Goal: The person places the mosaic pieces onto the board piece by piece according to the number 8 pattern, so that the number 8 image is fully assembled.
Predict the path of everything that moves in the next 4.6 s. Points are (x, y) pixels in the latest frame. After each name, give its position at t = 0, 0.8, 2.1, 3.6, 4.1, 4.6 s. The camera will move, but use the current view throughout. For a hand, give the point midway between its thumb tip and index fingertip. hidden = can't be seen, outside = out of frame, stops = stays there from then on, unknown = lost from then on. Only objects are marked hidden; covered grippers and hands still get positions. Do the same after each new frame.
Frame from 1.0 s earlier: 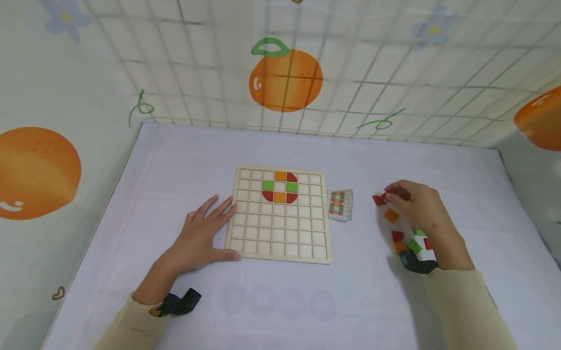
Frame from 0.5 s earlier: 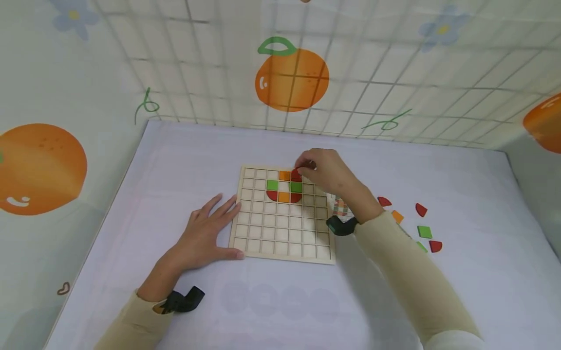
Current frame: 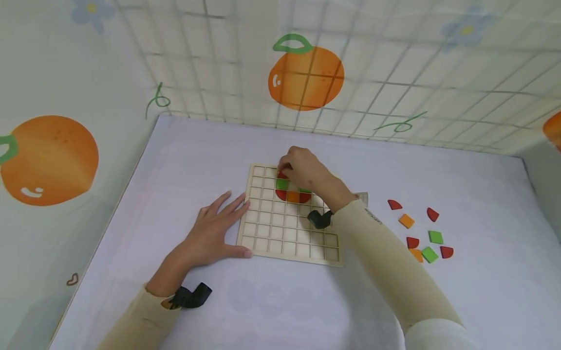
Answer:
orange square tile: (416, 255) (416, 255) (415, 253) (289, 207) stops
right hand: (299, 172) (303, 174) (431, 248) (311, 204) (317, 207) (406, 205)

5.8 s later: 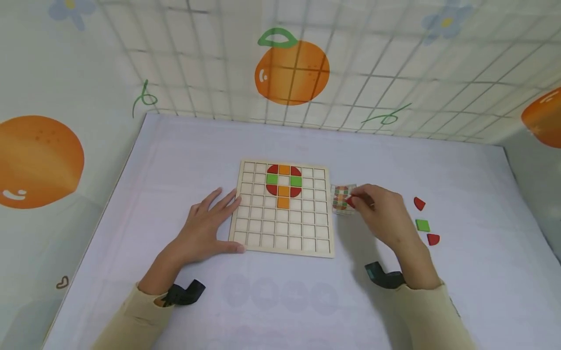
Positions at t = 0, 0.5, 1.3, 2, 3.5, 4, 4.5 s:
red quarter-circle tile: (351, 202) (294, 201) stops
right hand: (365, 198) (310, 199) (339, 191) (311, 213) (394, 193) (404, 205) (403, 202)

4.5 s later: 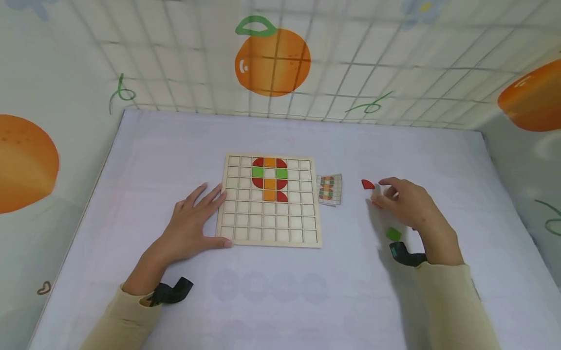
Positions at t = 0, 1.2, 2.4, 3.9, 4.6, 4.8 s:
red quarter-circle tile: (367, 184) (257, 193) stops
green square tile: (394, 234) (394, 234) (394, 234) (375, 229) (282, 204) (282, 208)
right hand: (388, 191) (276, 188) (379, 206) (389, 226) (303, 201) (302, 203)

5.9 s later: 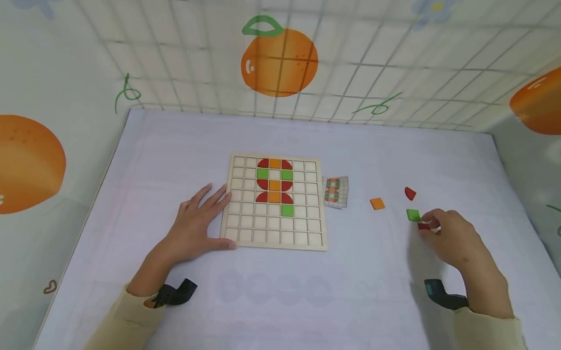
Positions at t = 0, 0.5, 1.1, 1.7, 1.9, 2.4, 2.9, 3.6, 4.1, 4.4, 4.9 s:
red quarter-circle tile: (423, 227) (422, 227) (308, 220) (288, 221) stops
orange square tile: (377, 203) (377, 203) (377, 203) (377, 203) (377, 203) (377, 203) (378, 201) (368, 202) (287, 210) (273, 219) (274, 223)
right hand: (433, 225) (433, 226) (327, 224) (305, 224) (305, 224) (341, 208) (392, 201) (384, 201) (309, 207) (292, 216) (302, 215)

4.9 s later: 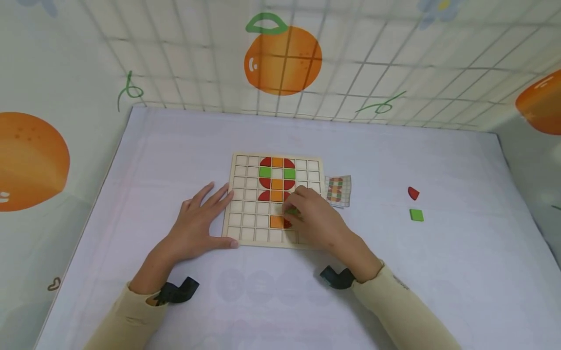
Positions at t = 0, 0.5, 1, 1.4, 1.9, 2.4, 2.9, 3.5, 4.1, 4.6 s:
green square tile: (416, 215) (416, 213) (415, 212) (413, 213) (410, 213) (396, 208) (333, 201) (264, 203) (262, 207) (260, 208)
right hand: (304, 214) (405, 201) (430, 214) (430, 214) (426, 214) (415, 204) (354, 197) (284, 200) (280, 201) (279, 206)

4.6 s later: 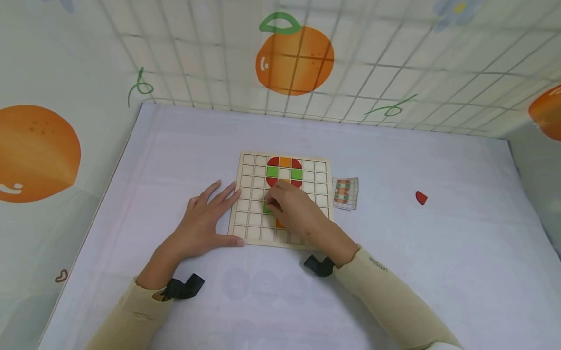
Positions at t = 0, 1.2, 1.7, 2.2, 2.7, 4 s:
red quarter-circle tile: (421, 197) (421, 195) (409, 196) (311, 200) (266, 220) (269, 218)
right hand: (286, 206) (436, 197) (423, 198) (330, 204) (286, 222) (288, 219)

